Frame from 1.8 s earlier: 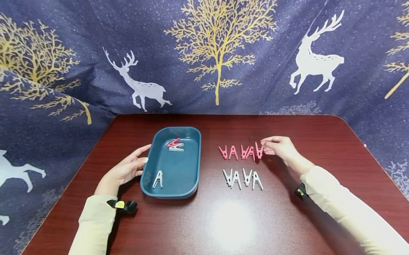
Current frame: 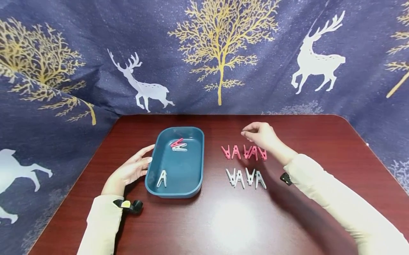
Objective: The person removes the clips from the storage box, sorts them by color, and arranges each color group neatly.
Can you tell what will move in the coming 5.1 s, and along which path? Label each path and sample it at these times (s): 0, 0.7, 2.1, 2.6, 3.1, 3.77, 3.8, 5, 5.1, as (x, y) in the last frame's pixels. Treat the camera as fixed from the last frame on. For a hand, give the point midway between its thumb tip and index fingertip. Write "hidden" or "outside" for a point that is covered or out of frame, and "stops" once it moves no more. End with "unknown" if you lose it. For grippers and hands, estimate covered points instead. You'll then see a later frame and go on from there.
right hand: (242, 133) (196, 129) (178, 145) (180, 145) (182, 147) (179, 148) stops

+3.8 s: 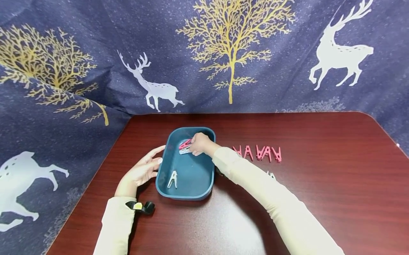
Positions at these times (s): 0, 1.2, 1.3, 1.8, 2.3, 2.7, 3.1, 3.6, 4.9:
white clip: (187, 150) (185, 151) (185, 152) (183, 152) (186, 152) (193, 153) (202, 153) (216, 156) (270, 165)
right hand: (189, 148) (188, 149) (187, 148) (186, 148) (189, 147) (197, 149) (204, 149) (216, 152) (273, 161)

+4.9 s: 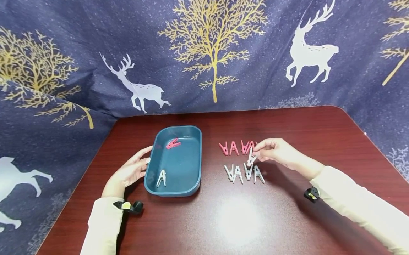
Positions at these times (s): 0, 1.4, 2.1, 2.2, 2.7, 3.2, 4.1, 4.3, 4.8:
white clip: (252, 157) (268, 169) (267, 172) stops
right hand: (255, 154) (272, 166) (270, 166) (269, 165) (264, 154) (240, 153) (190, 161) (179, 166) (167, 169)

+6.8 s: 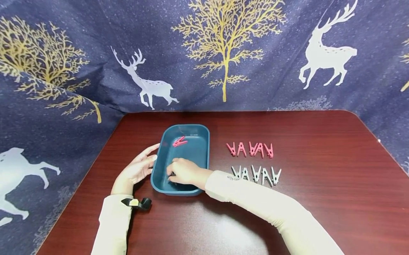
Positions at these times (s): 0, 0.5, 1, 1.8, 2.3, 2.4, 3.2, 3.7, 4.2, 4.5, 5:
white clip: hidden (173, 172) (172, 174) (174, 179) (173, 173) (173, 172) (194, 163) (217, 161) (239, 172) (250, 177) (271, 181)
right hand: (167, 179) (172, 174) (173, 177) (173, 179) (171, 174) (171, 173) (190, 162) (215, 160) (237, 169) (252, 174) (270, 177)

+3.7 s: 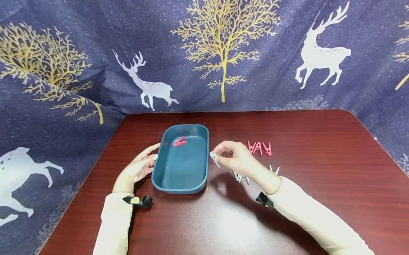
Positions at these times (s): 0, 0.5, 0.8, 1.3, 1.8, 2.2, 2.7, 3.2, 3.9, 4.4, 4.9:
white clip: (215, 159) (237, 170) (248, 174) (269, 178) (284, 174) (287, 175) stops
right hand: (214, 157) (236, 167) (250, 171) (268, 175) (283, 170) (287, 171) (287, 173) (287, 173) (278, 160) (250, 144) (220, 132)

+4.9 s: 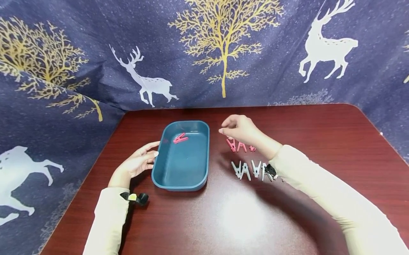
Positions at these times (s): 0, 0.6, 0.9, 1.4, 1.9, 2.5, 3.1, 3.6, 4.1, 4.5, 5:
right hand: (220, 129) (191, 132) (184, 132) (181, 133) (180, 137) (182, 140) (183, 142) (180, 141) (179, 142) (179, 139) (181, 137)

